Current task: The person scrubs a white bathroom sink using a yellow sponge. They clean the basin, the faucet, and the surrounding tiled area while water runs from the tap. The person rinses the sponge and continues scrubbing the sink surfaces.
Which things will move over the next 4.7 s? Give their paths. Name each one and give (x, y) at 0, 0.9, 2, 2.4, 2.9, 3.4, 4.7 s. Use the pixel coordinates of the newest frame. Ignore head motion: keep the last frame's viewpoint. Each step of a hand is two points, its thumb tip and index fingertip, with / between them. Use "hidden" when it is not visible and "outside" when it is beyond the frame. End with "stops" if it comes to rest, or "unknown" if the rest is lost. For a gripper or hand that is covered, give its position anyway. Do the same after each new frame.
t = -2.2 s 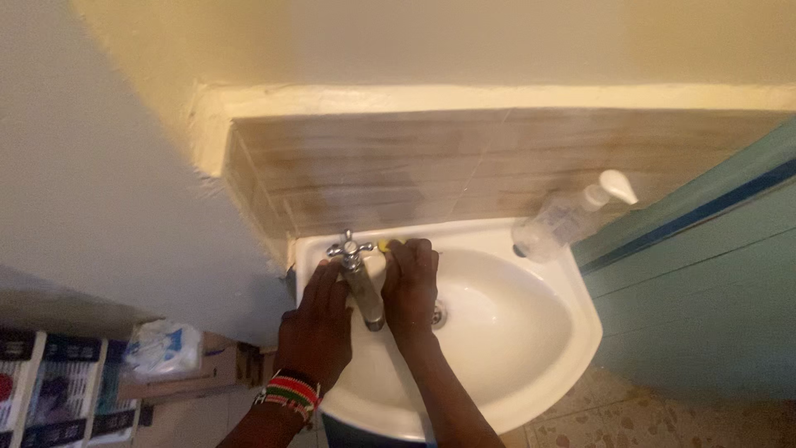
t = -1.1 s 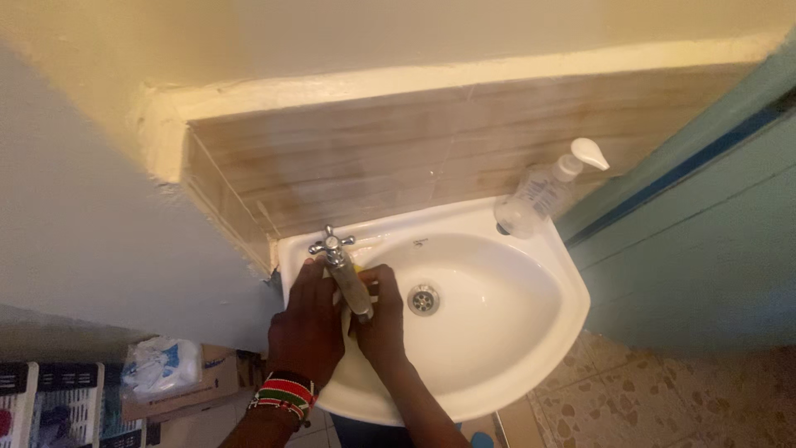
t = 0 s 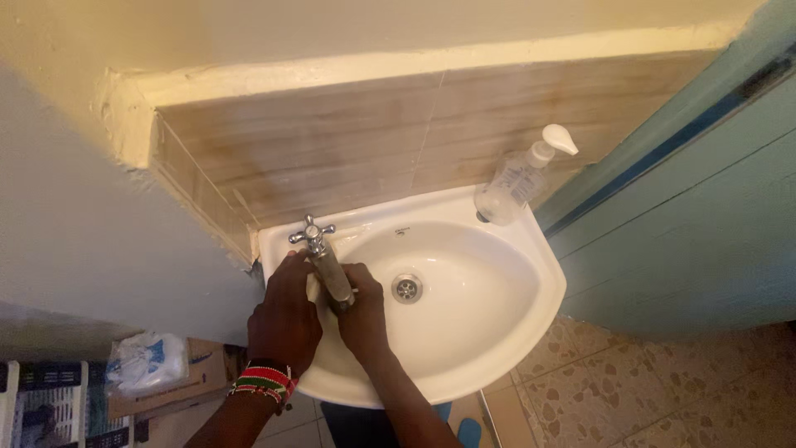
yellow and green sponge: (314, 290) (317, 287) (347, 254) (357, 243) (363, 232) (349, 237) (348, 239)
left hand: (306, 305)/(308, 264) (321, 301)/(312, 266) (305, 310)/(314, 270) (300, 310)/(312, 269) (328, 303)/(311, 268) stops
right hand: (332, 292)/(329, 275) (322, 301)/(324, 293) (331, 295)/(334, 277) (358, 247)/(359, 244) (363, 236)/(367, 232) (356, 246)/(351, 239) (359, 243)/(355, 238)

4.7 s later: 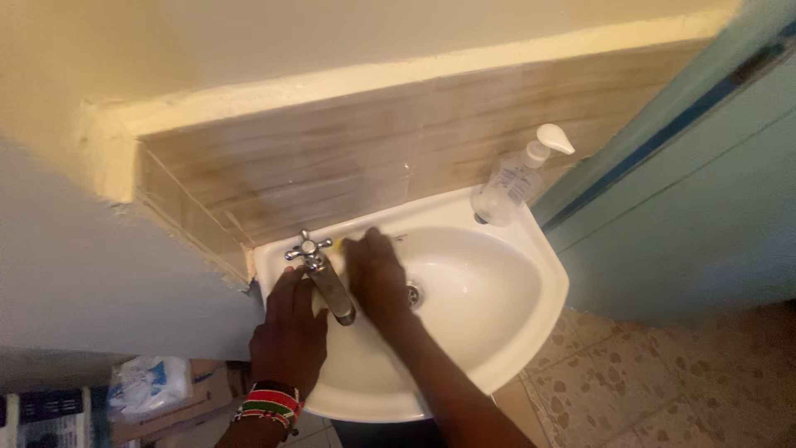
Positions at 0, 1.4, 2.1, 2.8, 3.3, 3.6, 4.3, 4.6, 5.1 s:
yellow and green sponge: (341, 246) (363, 232) (336, 240) (330, 247) (332, 250) (331, 244) (338, 241) (339, 247) (338, 248)
right hand: (353, 250)/(348, 245) (369, 239)/(365, 228) (344, 253)/(342, 247) (338, 260)/(339, 255) (333, 258)/(335, 252) (328, 260)/(329, 259) (343, 254)/(343, 249) (341, 255)/(342, 252) (336, 254)/(341, 252)

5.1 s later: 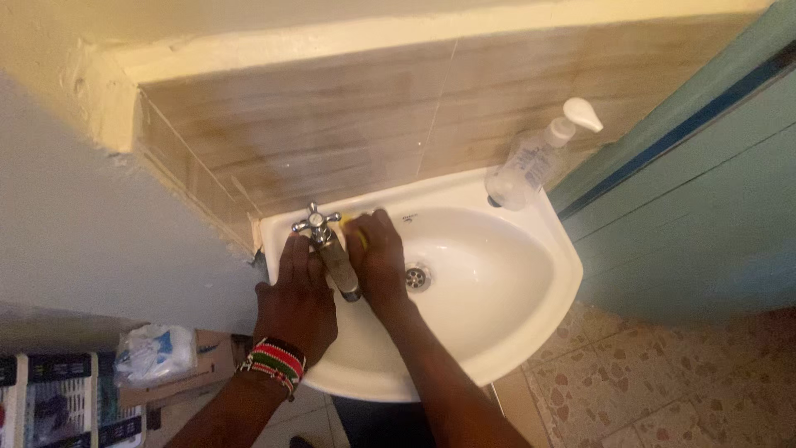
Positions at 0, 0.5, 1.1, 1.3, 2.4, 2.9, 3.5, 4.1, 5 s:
yellow and green sponge: (350, 225) (348, 241) (348, 227) (346, 234) (337, 300) (349, 268) (365, 223) (354, 220) (343, 220)
left hand: (327, 294)/(315, 245) (323, 287)/(315, 246) (328, 282)/(310, 245) (332, 288)/(317, 248) (327, 281)/(310, 241) (325, 283)/(314, 252) (313, 281)/(312, 248) (326, 279)/(310, 245) (321, 286)/(311, 245)
right hand: (348, 232)/(353, 229) (345, 249)/(347, 246) (349, 233)/(352, 233) (341, 254)/(349, 247) (339, 322)/(345, 305) (316, 321)/(321, 287) (350, 232)/(364, 218) (353, 243)/(352, 226) (351, 240)/(348, 228)

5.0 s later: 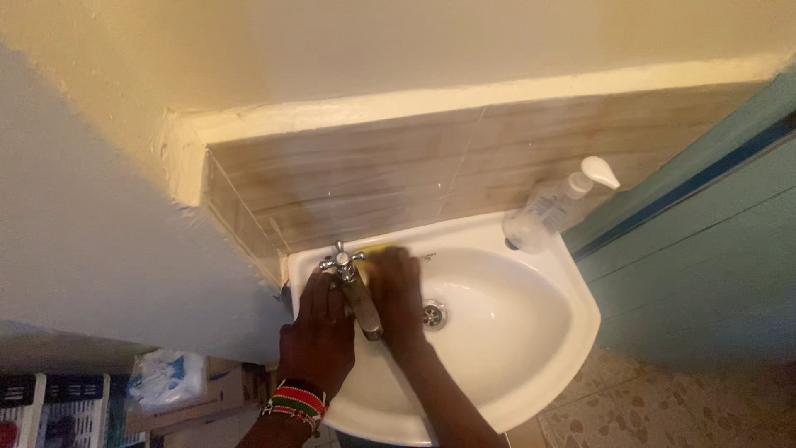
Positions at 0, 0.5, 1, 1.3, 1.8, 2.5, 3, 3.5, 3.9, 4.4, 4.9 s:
yellow and green sponge: (371, 254) (382, 257) (416, 265) (371, 276) (386, 252) (372, 263) (390, 247) (366, 263) (369, 255) (373, 259) (377, 252)
right hand: (377, 273)/(375, 262) (393, 264)/(393, 254) (420, 257)/(420, 260) (368, 298)/(375, 281) (386, 266)/(384, 259) (384, 279)/(383, 270) (390, 265)/(388, 258) (372, 278)/(373, 270) (379, 262)/(379, 262) (377, 275)/(378, 269) (379, 266)/(378, 262)

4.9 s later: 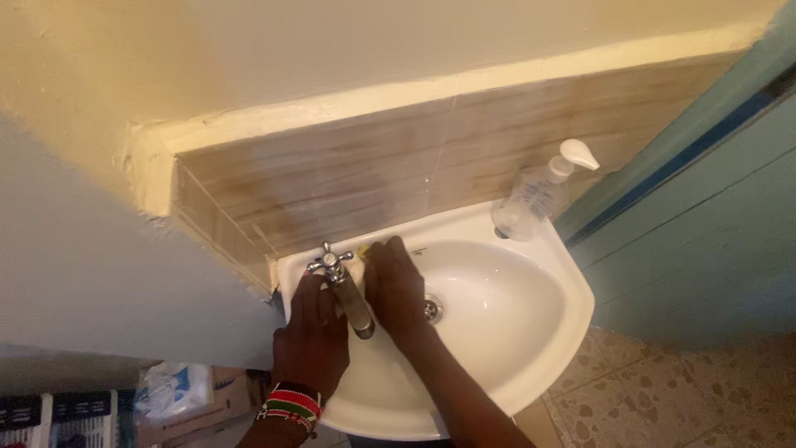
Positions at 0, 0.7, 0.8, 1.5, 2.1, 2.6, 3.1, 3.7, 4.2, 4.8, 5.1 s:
yellow and green sponge: (364, 251) (359, 251) (357, 255) (359, 250) (367, 247) (354, 254) (351, 256) (360, 250) (352, 260) (350, 261) (362, 256)

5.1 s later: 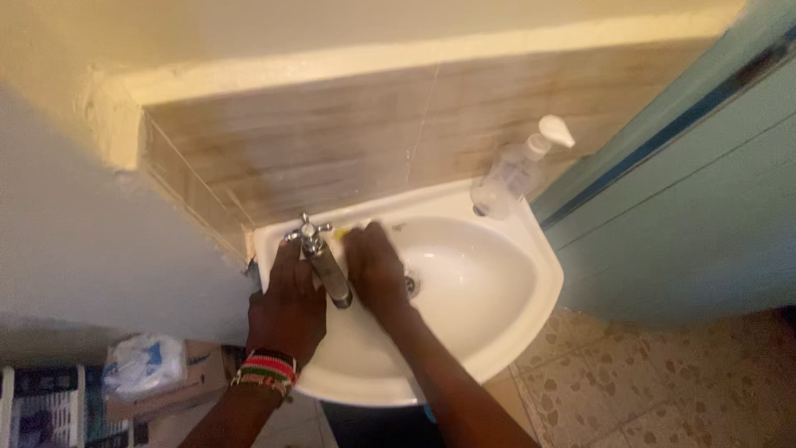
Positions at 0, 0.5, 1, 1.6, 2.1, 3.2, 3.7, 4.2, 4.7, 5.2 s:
yellow and green sponge: (343, 234) (354, 228) (338, 310) (323, 332) (329, 308) (385, 216) (399, 242) (355, 277) (378, 238) (395, 215)
left hand: (314, 295)/(307, 263) (319, 291)/(304, 261) (326, 289)/(308, 252) (320, 289)/(311, 246) (311, 286)/(310, 248) (324, 291)/(304, 256) (323, 291)/(304, 260) (327, 292)/(306, 249) (319, 279)/(305, 250) (316, 278)/(301, 251)
right hand: (352, 246)/(351, 250) (359, 238)/(357, 235) (336, 287)/(341, 276) (326, 304)/(324, 296) (327, 286)/(331, 267) (389, 232)/(388, 217) (414, 233)/(414, 230) (333, 311)/(337, 293) (378, 223)/(401, 217) (394, 222)/(400, 214)

